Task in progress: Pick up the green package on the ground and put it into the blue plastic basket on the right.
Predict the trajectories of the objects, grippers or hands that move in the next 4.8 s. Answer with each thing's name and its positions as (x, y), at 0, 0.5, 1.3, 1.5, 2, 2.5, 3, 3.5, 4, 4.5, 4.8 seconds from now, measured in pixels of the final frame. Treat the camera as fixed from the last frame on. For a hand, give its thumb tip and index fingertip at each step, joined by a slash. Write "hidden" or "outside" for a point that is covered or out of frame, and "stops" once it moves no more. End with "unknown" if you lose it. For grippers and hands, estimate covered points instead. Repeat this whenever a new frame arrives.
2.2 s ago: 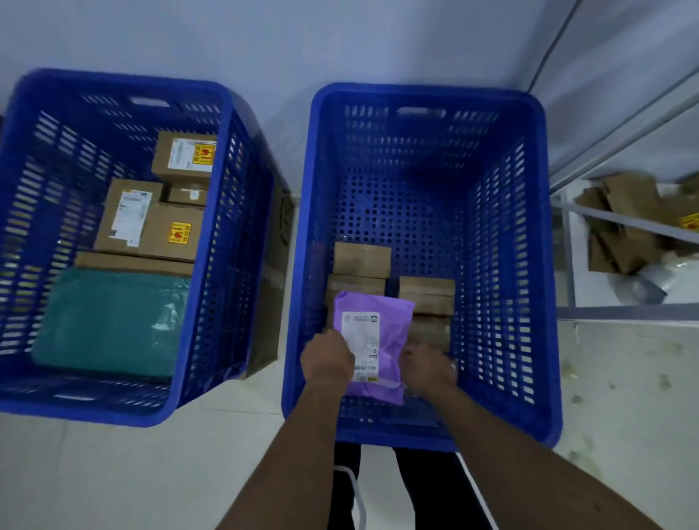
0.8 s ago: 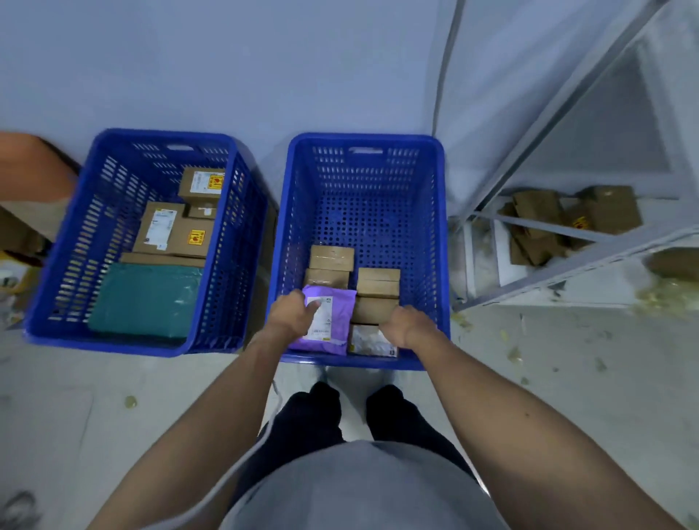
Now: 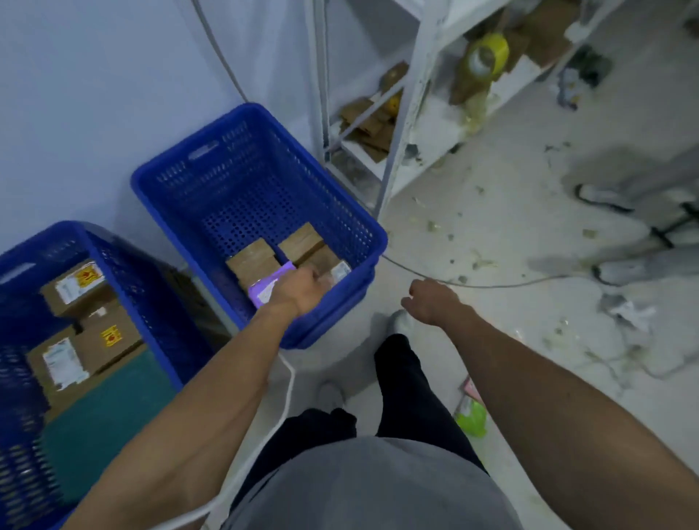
green package: (472, 417) (472, 417) (472, 417) (472, 417) (472, 417) (469, 425) (483, 455) (523, 475) (479, 428) (410, 357) (376, 306)
left hand: (330, 277)/(316, 284) (447, 373)/(431, 359) outside/(532, 524) (523, 497)/(510, 490) (468, 429)/(465, 430) (461, 429)/(455, 427) (476, 450)/(470, 452) (505, 472)/(508, 475) (456, 431)/(460, 434) (379, 359)/(378, 364) (352, 326)/(349, 323)
right hand: (404, 297)/(415, 292) (523, 447)/(532, 449) outside outside (495, 456)/(494, 465) (483, 442)/(484, 443) (499, 464)/(501, 467) (554, 506)/(557, 503) (523, 452)/(527, 455) (447, 371)/(444, 367) (410, 325)/(406, 319)

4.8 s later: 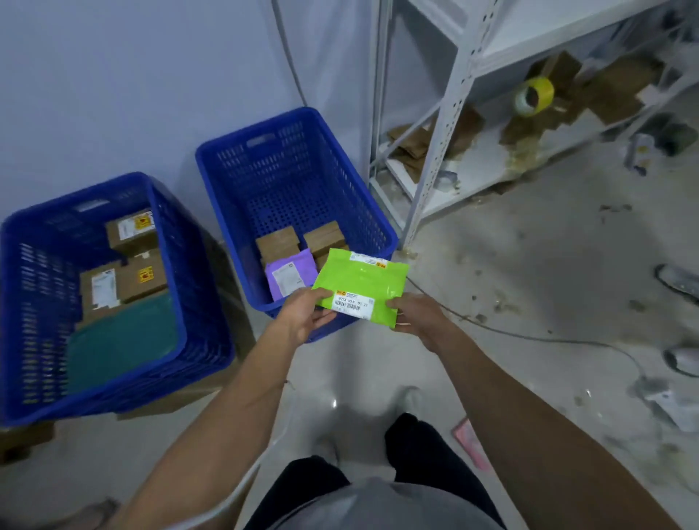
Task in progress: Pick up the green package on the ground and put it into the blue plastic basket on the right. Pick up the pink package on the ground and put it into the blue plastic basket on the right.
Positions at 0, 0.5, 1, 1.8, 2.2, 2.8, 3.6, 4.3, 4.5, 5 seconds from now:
green package: (362, 286) (326, 246) (298, 249) (297, 283) (299, 271) (299, 280) stops
left hand: (332, 295)/(330, 292) (308, 274)/(306, 274) (283, 274)/(283, 280) (285, 293)/(279, 298) (280, 269)/(272, 274) (288, 241)/(278, 246) (333, 300)/(330, 309) (452, 435)/(442, 440) (473, 468)/(467, 470) (483, 447)/(482, 453)
right hand: (386, 305)/(385, 302) (355, 254)/(350, 252) (323, 250)/(322, 254) (314, 278)/(320, 282) (312, 256)/(321, 260) (343, 223)/(349, 231) (422, 327)/(435, 335) outside outside outside

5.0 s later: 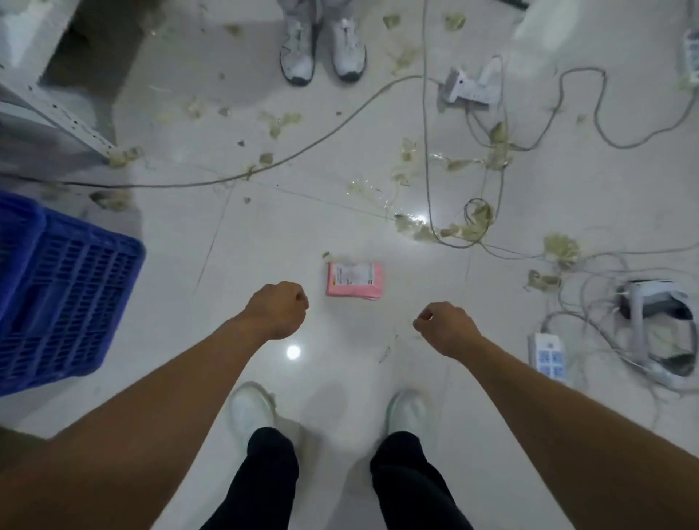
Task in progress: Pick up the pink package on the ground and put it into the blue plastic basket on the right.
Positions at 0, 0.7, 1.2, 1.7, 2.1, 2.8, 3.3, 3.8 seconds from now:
pink package: (355, 280) (354, 283) (353, 286) (281, 272) outside hidden outside outside
left hand: (297, 299)/(307, 305) (333, 285)/(331, 288) (326, 290)/(327, 291) (227, 299)/(224, 295) outside unknown
right hand: (418, 321)/(420, 325) (379, 287)/(380, 282) (378, 288)/(377, 284) (332, 268)/(329, 261) outside unknown

